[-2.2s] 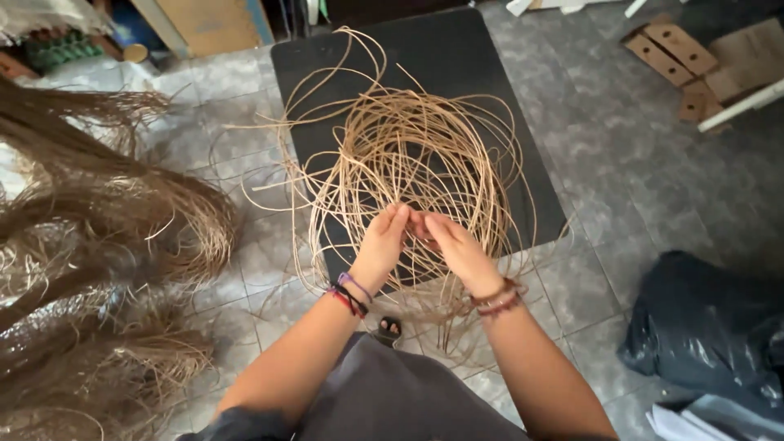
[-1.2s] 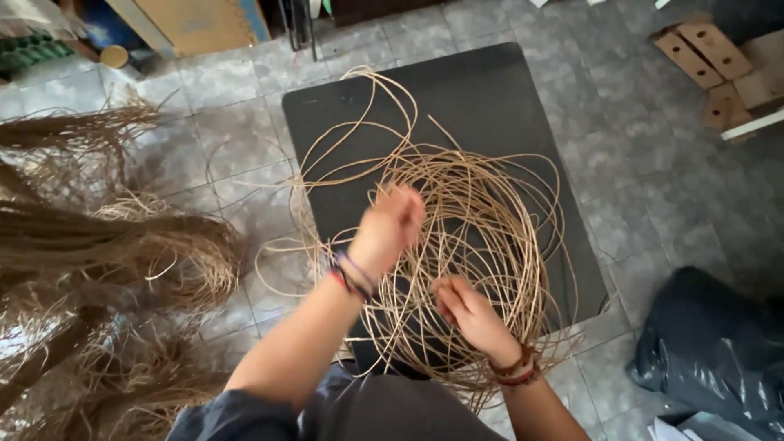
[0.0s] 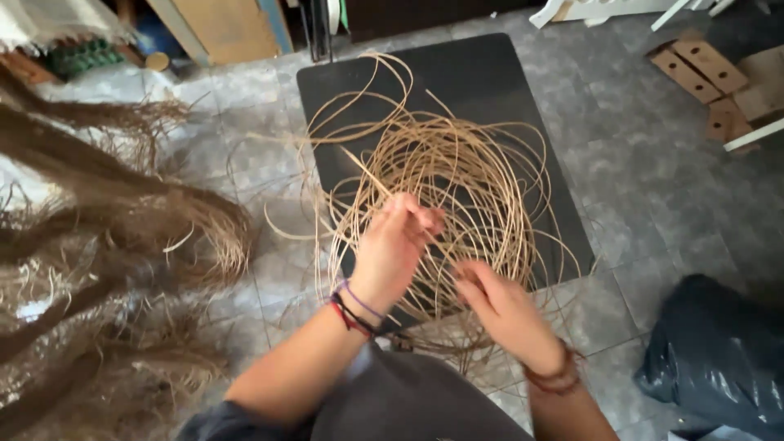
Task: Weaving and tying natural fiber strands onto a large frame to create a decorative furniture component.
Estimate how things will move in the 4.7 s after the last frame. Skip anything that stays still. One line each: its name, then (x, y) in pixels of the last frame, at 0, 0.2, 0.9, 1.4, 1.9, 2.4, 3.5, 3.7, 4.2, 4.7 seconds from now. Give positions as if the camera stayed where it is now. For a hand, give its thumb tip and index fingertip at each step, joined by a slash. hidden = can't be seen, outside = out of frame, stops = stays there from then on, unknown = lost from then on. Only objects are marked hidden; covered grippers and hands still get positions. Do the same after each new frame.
tan fiber strand: (429, 235) (403, 274) (306, 412) outside outside outside outside outside outside outside
left hand: (405, 200)/(415, 213) (360, 245)/(376, 254) (236, 386)/(254, 389) outside outside outside outside outside outside outside
right hand: (460, 285)/(452, 268) (456, 320)/(456, 321) (333, 414)/(331, 407) outside outside outside outside outside outside outside

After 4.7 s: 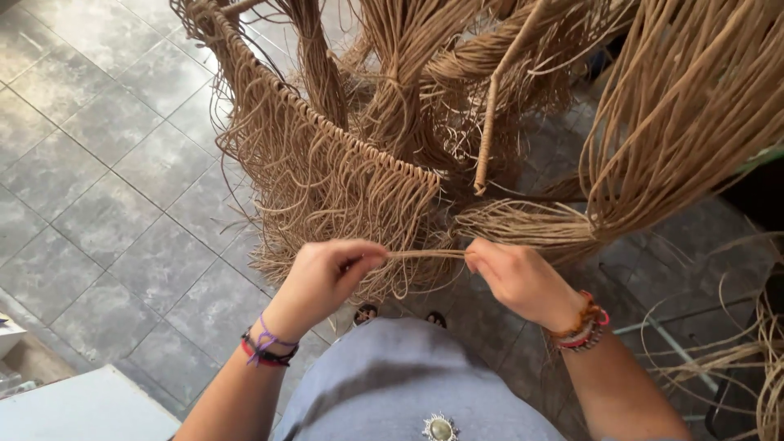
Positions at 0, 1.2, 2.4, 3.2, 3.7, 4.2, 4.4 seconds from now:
tan fiber strand: (426, 254) (468, 237) (457, 209) (459, 221) (455, 210) (449, 211) (445, 210)
left hand: (377, 261)/(387, 253) (470, 277)/(463, 311) (398, 226)/(389, 217) (466, 226)/(468, 186) (423, 212)/(436, 191) (291, 227)/(311, 201) (408, 229)/(425, 197)
right hand: (474, 259)/(477, 271) (472, 235)/(456, 230) (467, 220)/(457, 236) (458, 240)/(446, 245) (460, 239)/(445, 246) (455, 240)/(440, 245) (447, 238)/(434, 243)

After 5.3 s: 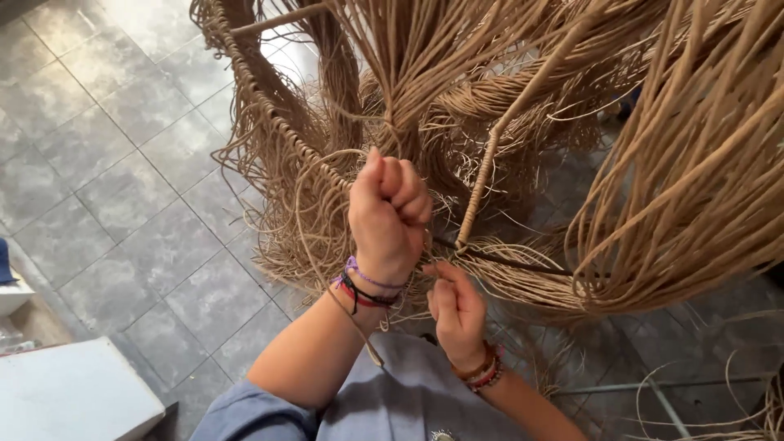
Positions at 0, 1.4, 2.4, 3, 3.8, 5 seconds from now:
left hand: (374, 154)/(383, 203) (375, 258)/(369, 298) (480, 354)/(481, 349) outside outside outside
right hand: (441, 281)/(425, 270) (432, 237)/(451, 237) (532, 395)/(529, 364) outside outside outside

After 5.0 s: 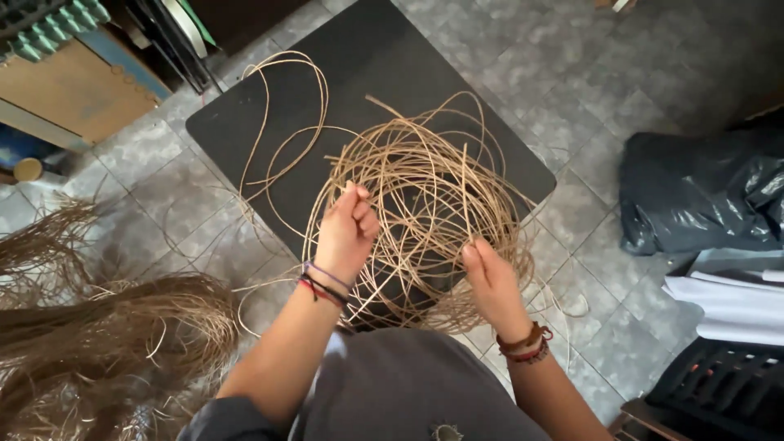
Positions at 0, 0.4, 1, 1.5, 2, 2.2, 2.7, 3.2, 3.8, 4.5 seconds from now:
loose coil of tan fiber strands: (419, 218) (419, 219) (421, 212) (418, 214) (391, 165) (382, 150) (363, 138) (377, 146) (397, 149) (397, 149)
tan fiber strand: hidden hidden hidden hidden hidden hidden hidden (488, 200) (477, 197) (537, 189)
left hand: (348, 186)/(362, 196) (351, 214)/(360, 222) (432, 252)/(412, 260) (411, 247)/(407, 252) (379, 189)/(376, 189) (373, 171)/(371, 173) (375, 197)/(372, 199) (409, 162)/(401, 171) (481, 214)/(470, 219) (421, 153)/(405, 166)
right hand: (466, 251)/(461, 259) (453, 249)/(453, 251) (428, 260)/(435, 217) (402, 292)/(417, 244) (378, 228)/(388, 181) (373, 208)/(377, 159) (414, 164)/(407, 185) (500, 183)/(490, 195) (481, 201)/(470, 200) (540, 202)/(531, 204)

